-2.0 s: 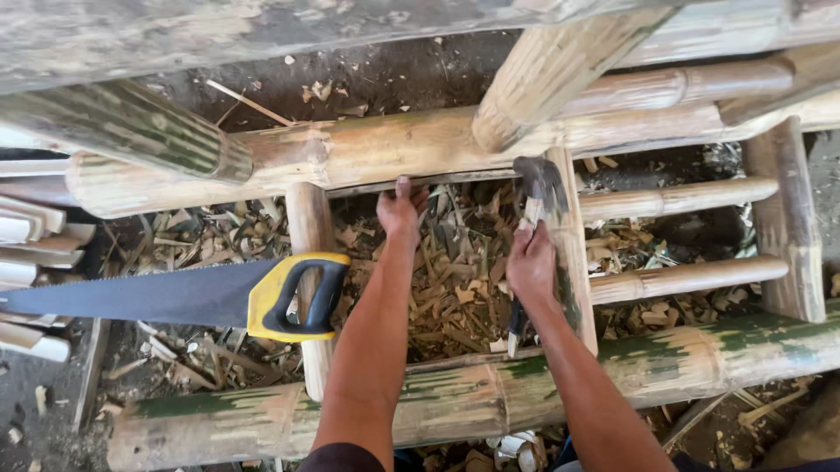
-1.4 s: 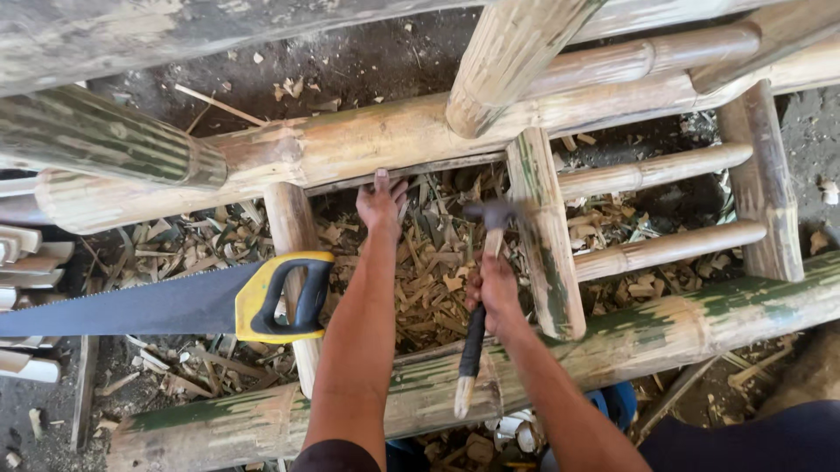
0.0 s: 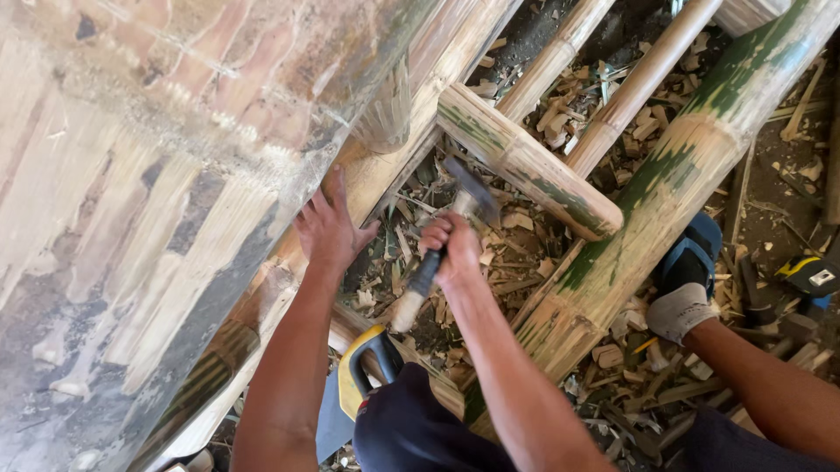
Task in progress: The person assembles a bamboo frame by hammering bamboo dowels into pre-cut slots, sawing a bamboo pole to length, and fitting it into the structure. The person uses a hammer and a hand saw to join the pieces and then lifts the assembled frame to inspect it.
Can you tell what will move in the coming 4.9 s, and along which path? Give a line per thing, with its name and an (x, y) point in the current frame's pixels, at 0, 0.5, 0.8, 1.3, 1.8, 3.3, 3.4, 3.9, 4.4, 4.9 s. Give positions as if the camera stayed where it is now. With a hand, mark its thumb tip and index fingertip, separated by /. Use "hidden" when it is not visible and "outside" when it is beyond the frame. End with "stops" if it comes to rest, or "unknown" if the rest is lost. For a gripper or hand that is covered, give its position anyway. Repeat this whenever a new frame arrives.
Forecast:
claw hammer: (446, 236) (482, 266) (461, 256) (437, 223) (424, 228) (398, 322) (384, 317) (383, 312) (406, 364) (379, 370)
left hand: (381, 234)/(335, 174) (376, 227)/(326, 169) (378, 226)/(334, 182) (379, 225)/(353, 185) (368, 207)/(336, 179) (330, 284)/(307, 262) (330, 264)/(320, 247) (301, 246)/(296, 232) (226, 269)/(229, 246) (214, 286)/(218, 261)
right hand: (471, 227)/(463, 229) (487, 239)/(477, 237) (466, 233)/(457, 232) (450, 213)/(437, 215) (449, 208)/(441, 212) (400, 337)/(405, 328) (383, 328)/(388, 317) (378, 321)/(388, 316) (404, 342)/(394, 332) (370, 338)/(356, 337)

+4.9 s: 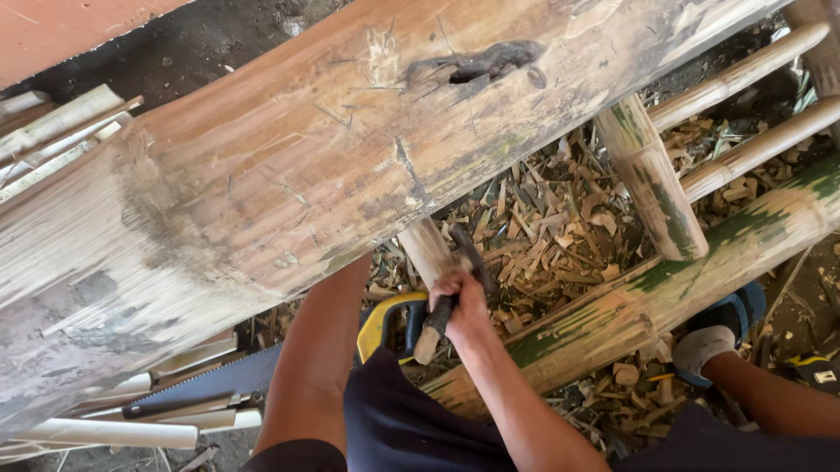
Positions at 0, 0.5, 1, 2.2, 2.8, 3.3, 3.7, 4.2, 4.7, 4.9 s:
claw hammer: (453, 291) (457, 289) (443, 284) (507, 277) (521, 262) (510, 235) (525, 243) (499, 232) (588, 264) (588, 264)
left hand: (348, 148)/(352, 130) (351, 139)/(355, 122) (348, 142)/(352, 125) (392, 156)/(398, 142) (379, 164)/(404, 147) (412, 174)/(423, 163) (421, 179)/(422, 170) (431, 201)/(412, 171) (492, 203)/(463, 166) (603, 222)/(598, 202)
right hand: (456, 260)/(445, 254) (469, 277)/(461, 275) (448, 251)/(441, 251) (513, 274)/(506, 267) (514, 235)/(510, 234) (511, 221)/(504, 223) (520, 227)/(514, 230) (496, 218)/(492, 224) (614, 223)/(612, 214) (693, 178)/(683, 176)

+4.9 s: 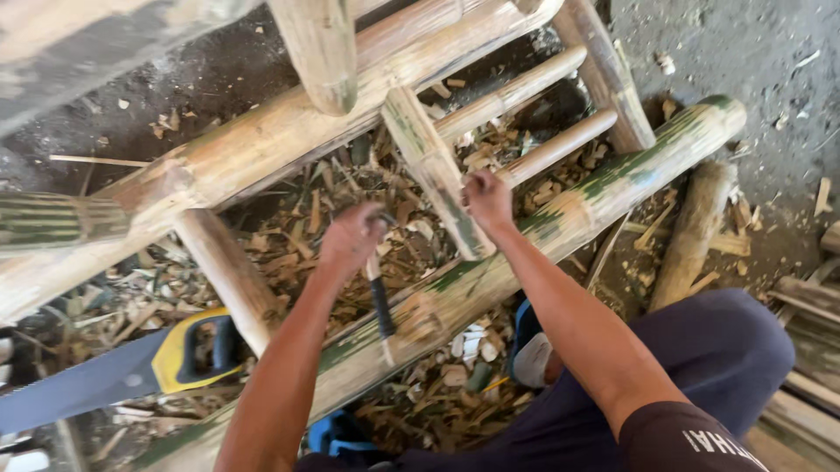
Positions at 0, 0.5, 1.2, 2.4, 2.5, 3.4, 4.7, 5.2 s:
hand saw with yellow handle: (105, 379) (105, 379) (105, 379) (105, 379) (105, 379) (105, 379) outside outside
thin bamboo strip: (606, 249) (621, 241) (618, 193) (261, 278) (261, 278) (196, 350) outside outside
left hand: (380, 225)/(379, 207) (549, 265)/(550, 249) (435, 245)/(429, 244) (255, 312)/(253, 305) (255, 313)/(252, 306) (225, 306)/(222, 296) outside outside
right hand: (470, 182)/(465, 181) (591, 264)/(590, 269) (569, 210)/(575, 203) (308, 298)/(309, 274) (308, 298)/(309, 274) (282, 338)/(270, 307) outside outside

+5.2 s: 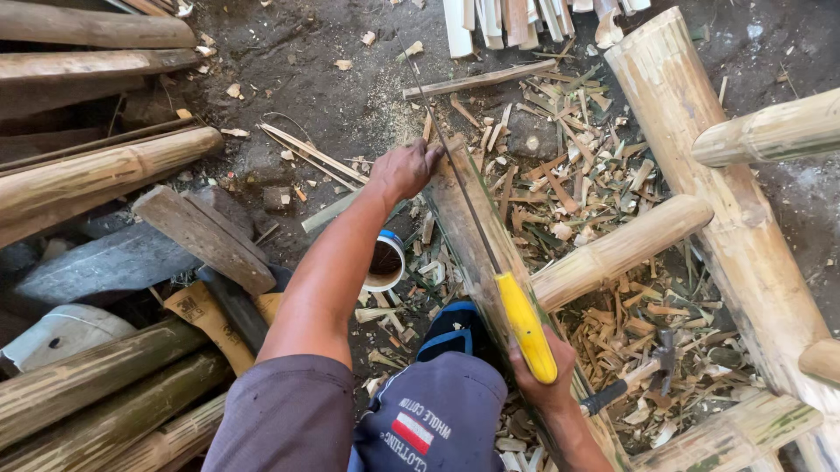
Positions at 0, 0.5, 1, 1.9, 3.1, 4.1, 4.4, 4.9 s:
hand saw with yellow handle: (483, 236) (486, 238) (468, 196) (464, 202) (484, 227) (497, 192) (485, 199) (468, 212)
thin bamboo strip: (364, 195) (362, 195) (362, 193) (368, 171) (360, 174) (372, 171) (401, 159) (425, 167)
left hand: (439, 147)/(423, 153) (437, 153)/(418, 157) (436, 149)/(418, 152) (345, 171)/(355, 169) (438, 141)/(422, 154) (443, 147)/(432, 128) (414, 155)/(407, 165) (428, 165)/(424, 185)
right hand: (512, 330)/(513, 317) (517, 329)/(517, 310) (499, 293)/(502, 277) (492, 314)/(498, 305) (516, 331)/(518, 318) (528, 328)/(529, 320) (515, 312)/(520, 299) (501, 320)/(507, 305)

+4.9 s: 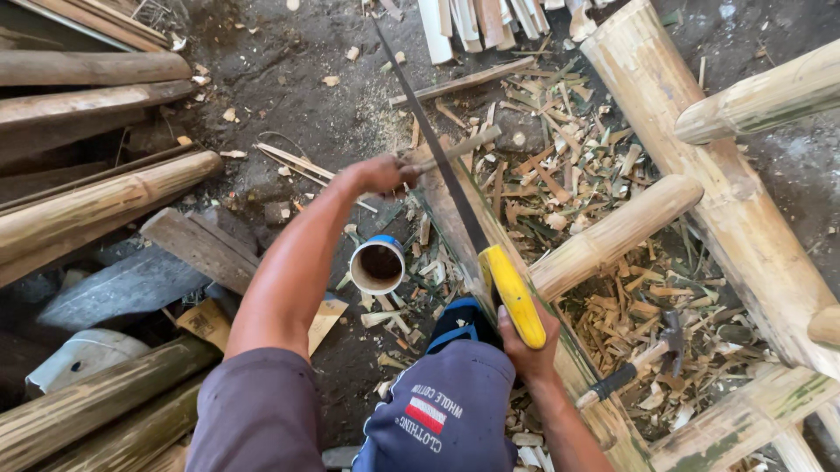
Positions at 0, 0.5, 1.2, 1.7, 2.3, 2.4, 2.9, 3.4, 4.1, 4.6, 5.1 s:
claw hammer: (633, 366) (633, 366) (633, 366) (633, 366) (646, 362) (657, 353) (551, 301) (552, 312) (565, 305) (552, 293) (568, 282)
hand saw with yellow handle: (462, 203) (460, 221) (443, 135) (589, 134) (569, 124) stops
thin bamboo strip: (420, 167) (424, 162) (490, 240) (543, 303) (501, 257) (501, 257) (501, 257) (501, 257) (511, 255) (516, 257) (522, 263)
left hand: (423, 164)/(421, 185) (427, 161)/(411, 178) (428, 163)/(413, 171) (502, 271)/(522, 269) (452, 238)/(456, 229) (412, 242)/(412, 237) (391, 250)/(391, 246) (447, 230)/(454, 219) (489, 208)/(488, 203) stops
right hand: (503, 306)/(508, 291) (502, 320)/(504, 305) (485, 230)/(490, 218) (627, 248)/(625, 224) (619, 340)/(628, 347) (613, 332)/(636, 335) (534, 309)/(542, 308) (534, 317)/(543, 308) (552, 313)/(543, 312) (539, 291)/(546, 277) (547, 286)/(552, 282)

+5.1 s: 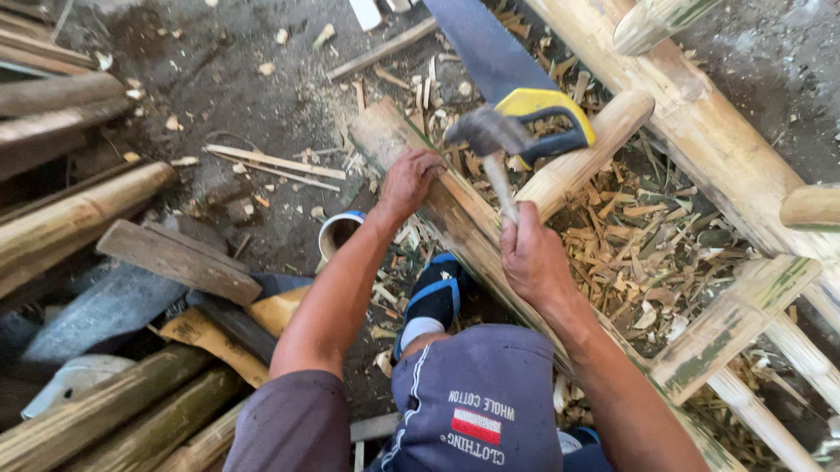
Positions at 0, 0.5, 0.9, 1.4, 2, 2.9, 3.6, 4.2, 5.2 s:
claw hammer: (509, 207) (510, 229) (495, 252) (559, 287) (572, 301) (565, 307) (543, 297) (505, 242) (514, 237)
thin bamboo strip: (470, 203) (471, 228) (471, 228) (471, 228) (521, 262) (521, 261) (517, 264) (449, 189) (444, 193)
left hand: (440, 169)/(441, 164) (406, 183)/(405, 175) (361, 235)/(362, 231) (416, 223)/(416, 215) (488, 226)/(489, 222) (487, 232)/(488, 226) (479, 232)/(486, 221) (408, 182)/(399, 178) (357, 244)/(356, 237)
right hand: (503, 224)/(509, 219) (506, 243)/(515, 229) (494, 263)/(503, 249) (540, 292)/(551, 286) (551, 310)/(558, 306) (542, 310)/(552, 305) (523, 295)/(538, 290) (484, 234)/(497, 237) (492, 231)/(500, 228)

